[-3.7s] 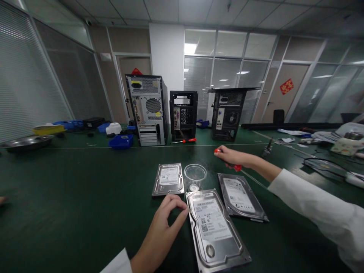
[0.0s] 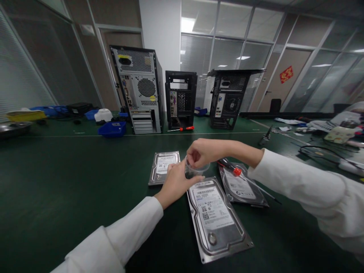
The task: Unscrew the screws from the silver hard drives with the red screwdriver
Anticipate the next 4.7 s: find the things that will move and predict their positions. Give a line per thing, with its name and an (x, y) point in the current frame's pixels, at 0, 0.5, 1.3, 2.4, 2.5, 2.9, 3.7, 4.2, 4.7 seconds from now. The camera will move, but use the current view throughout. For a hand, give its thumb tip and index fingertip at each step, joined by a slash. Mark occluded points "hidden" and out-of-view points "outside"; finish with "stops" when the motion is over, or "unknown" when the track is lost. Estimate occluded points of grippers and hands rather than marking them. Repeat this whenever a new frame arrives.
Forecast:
small screw: hidden (192, 160) (200, 261) (200, 261) (199, 258) hidden hidden hidden (201, 261)
left hand: (203, 177)/(195, 168) (203, 176)/(193, 166) (188, 211)/(187, 203) outside/(202, 257) (213, 272)/(202, 257) outside/(203, 258) (205, 247)/(202, 249) (213, 267)/(205, 259) (204, 270)/(198, 259)
right hand: (196, 168)/(195, 168) (193, 164)/(196, 162) (203, 264)/(199, 262) (208, 267)/(200, 269) (203, 260)/(197, 261) (208, 263)/(195, 260) (221, 255)/(197, 245) outside/(206, 268) (215, 268)/(204, 266)

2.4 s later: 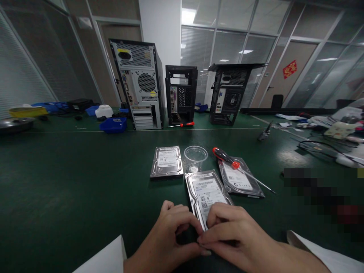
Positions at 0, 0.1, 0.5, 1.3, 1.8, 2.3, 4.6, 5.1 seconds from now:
left hand: (211, 253)/(201, 240) (210, 251)/(200, 239) (209, 254)/(201, 240) (203, 231)/(201, 233) (210, 247)/(204, 241) (202, 249)/(196, 241) unknown
right hand: (205, 246)/(198, 248) (201, 241)/(196, 242) (206, 242)/(194, 240) (218, 236)/(196, 228) (216, 252)/(204, 247) (212, 247)/(202, 245) (240, 193)/(277, 128) (251, 197)/(310, 135)

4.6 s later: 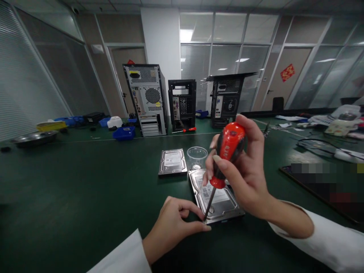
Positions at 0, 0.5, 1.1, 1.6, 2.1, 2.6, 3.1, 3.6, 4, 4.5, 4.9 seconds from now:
red and black screwdriver: (224, 165) (227, 165) (223, 174) (227, 178) (235, 179) (234, 178) (238, 182) (237, 182) (223, 181) (207, 185) (207, 184)
right hand: (217, 160)/(233, 120) (224, 162)/(247, 122) (218, 174)/(241, 126) (225, 171)/(251, 124) (234, 177)/(260, 125) (235, 178)/(263, 129) (236, 179)/(268, 129) (233, 181)/(261, 129) (215, 179)/(239, 121) (209, 167)/(203, 130) (202, 180)/(189, 145)

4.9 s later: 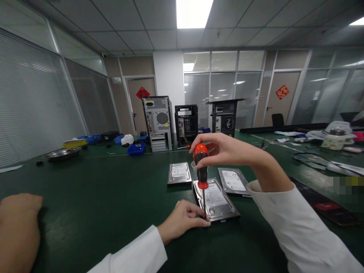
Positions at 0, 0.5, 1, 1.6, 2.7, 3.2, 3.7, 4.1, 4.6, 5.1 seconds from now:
right hand: (198, 169)/(192, 154) (192, 161)/(186, 156) (190, 171)/(186, 162) (191, 167)/(192, 161) (194, 168)/(197, 158) (196, 161)/(189, 164) (200, 165)/(190, 167) (196, 166)/(185, 163) (195, 165)/(184, 162) (194, 164)/(185, 160)

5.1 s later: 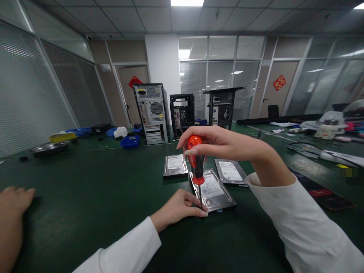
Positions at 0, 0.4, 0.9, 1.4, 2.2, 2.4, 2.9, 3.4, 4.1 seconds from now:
red and black screwdriver: (198, 169) (197, 169) (200, 168) (201, 169) (199, 172) (203, 173) (201, 171) (203, 172) (213, 177)
right hand: (190, 153)/(179, 150) (187, 156)/(182, 152) (182, 152)/(183, 151) (187, 156)/(190, 150) (188, 162)/(183, 151) (189, 170)/(189, 154) (183, 163)/(187, 155) (193, 165)/(191, 153) (202, 161)/(199, 162)

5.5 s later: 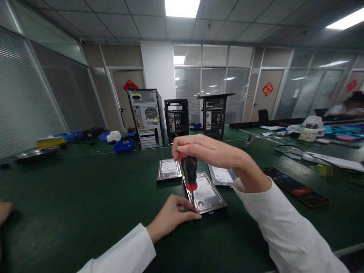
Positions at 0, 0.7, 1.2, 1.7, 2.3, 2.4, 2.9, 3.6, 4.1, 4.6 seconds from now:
right hand: (176, 150)/(178, 164) (185, 147)/(176, 161) (185, 157)/(181, 161) (185, 171)/(176, 159) (175, 160)/(169, 155) (171, 163)/(169, 156) (162, 165)/(169, 154) (164, 159)/(172, 154) (172, 167)/(170, 156) (173, 161)/(173, 156)

